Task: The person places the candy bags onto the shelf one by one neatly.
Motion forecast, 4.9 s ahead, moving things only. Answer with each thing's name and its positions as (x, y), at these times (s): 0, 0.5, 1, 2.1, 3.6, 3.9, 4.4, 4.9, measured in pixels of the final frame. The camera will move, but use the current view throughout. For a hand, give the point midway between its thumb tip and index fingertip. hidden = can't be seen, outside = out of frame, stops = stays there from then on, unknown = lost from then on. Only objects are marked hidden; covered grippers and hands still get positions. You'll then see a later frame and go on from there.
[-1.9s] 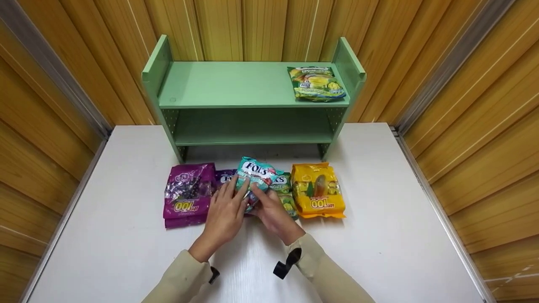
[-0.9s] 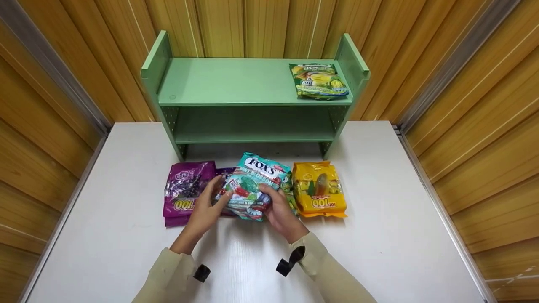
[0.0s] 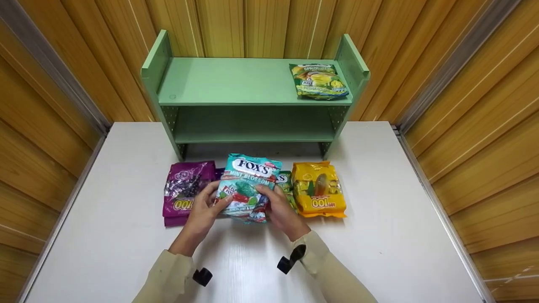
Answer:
teal Fox's Mint Blossom candy bag: (248, 187) (238, 178) (235, 172) (230, 154) (214, 122) (210, 118) (204, 110) (204, 101)
left hand: (234, 191) (226, 183) (223, 179) (212, 175) (198, 145) (196, 141) (190, 132) (188, 122)
right hand: (261, 185) (259, 185) (255, 182) (249, 164) (235, 131) (238, 125) stops

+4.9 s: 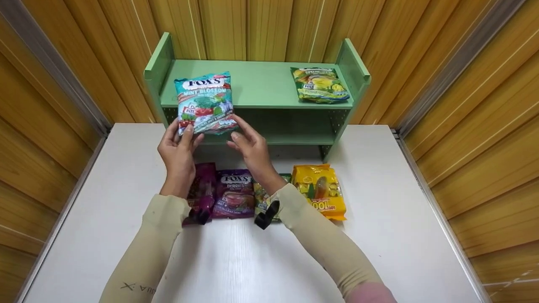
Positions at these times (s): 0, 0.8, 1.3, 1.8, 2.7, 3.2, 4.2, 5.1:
teal Fox's Mint Blossom candy bag: (206, 104) (203, 100) (203, 94) (204, 89) (203, 84) stops
left hand: (190, 123) (186, 117) (185, 111) (188, 107) (190, 103) (184, 103) (212, 147) (228, 179)
right hand: (238, 127) (229, 124) (227, 119) (227, 111) (222, 105) (222, 105) (272, 133) (297, 169)

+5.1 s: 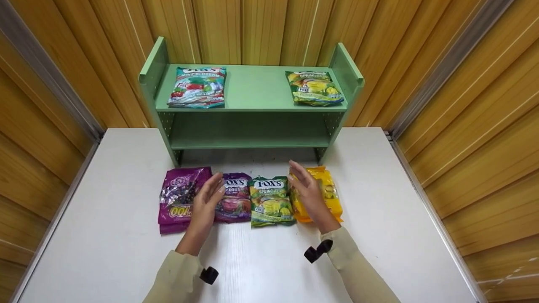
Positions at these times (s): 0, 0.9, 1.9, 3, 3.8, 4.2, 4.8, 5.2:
green Fox's Spring Tea candy bag: (271, 200) (271, 200) (270, 200) (270, 198) (266, 198) (258, 196) (263, 193) (263, 190)
left hand: (225, 183) (242, 202) (249, 207) (261, 207) (259, 208) (249, 206) stops
right hand: (294, 171) (285, 194) (279, 200) (276, 202) (280, 203) (284, 201) (284, 197) (284, 195)

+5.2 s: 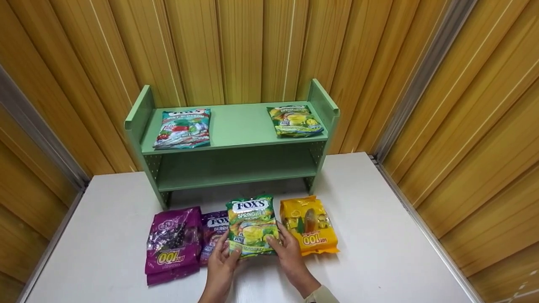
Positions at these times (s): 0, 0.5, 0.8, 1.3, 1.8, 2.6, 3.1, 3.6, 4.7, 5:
green Fox's Spring Tea candy bag: (253, 226) (251, 223) (250, 221) (253, 218) (253, 210) (251, 190) (250, 179) (248, 168) (246, 152) (245, 148)
left hand: (238, 241) (236, 236) (235, 235) (237, 232) (239, 224) (234, 207) (233, 196) (230, 183) (228, 163) (227, 159)
right hand: (276, 229) (276, 226) (276, 225) (279, 223) (280, 215) (278, 197) (278, 185) (276, 173) (268, 159) (267, 157)

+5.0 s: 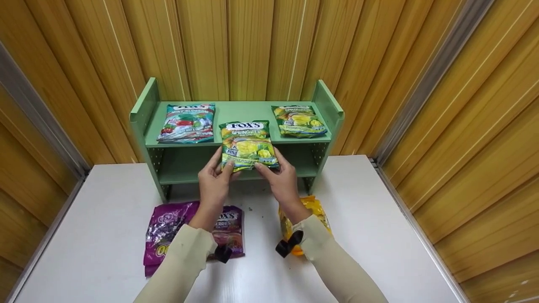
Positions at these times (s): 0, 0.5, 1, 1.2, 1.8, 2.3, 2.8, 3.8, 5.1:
green Fox's Spring Tea candy bag: (248, 146) (246, 140) (245, 133) (244, 131) (243, 126) stops
purple Fox's Berries candy bag: (224, 231) (224, 231) (224, 231) (224, 231) (224, 231) (224, 231) (224, 231) (224, 231) (238, 233)
left hand: (230, 156) (229, 146) (228, 147) (227, 148) (229, 147) (229, 149) (227, 149) (229, 201) (236, 221)
right hand: (269, 156) (266, 148) (264, 142) (264, 140) (263, 134) (262, 132) (265, 136) (251, 193) (241, 226)

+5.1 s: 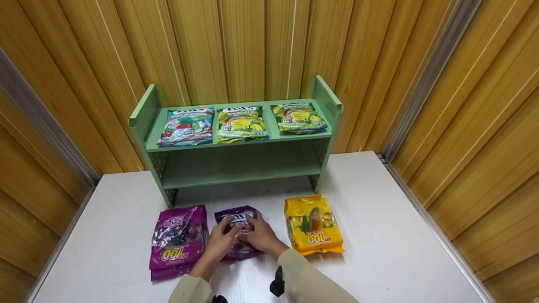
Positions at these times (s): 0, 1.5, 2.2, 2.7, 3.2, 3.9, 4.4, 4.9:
purple Fox's Berries candy bag: (238, 232) (242, 232) (237, 230) (237, 227) (236, 217) (238, 202) (241, 191) (239, 181)
left hand: (240, 223) (234, 227) (229, 228) (227, 226) (222, 219) (224, 205) (225, 201) (223, 195)
right hand: (246, 227) (254, 222) (252, 221) (253, 221) (259, 210) (259, 200) (263, 188) (258, 186)

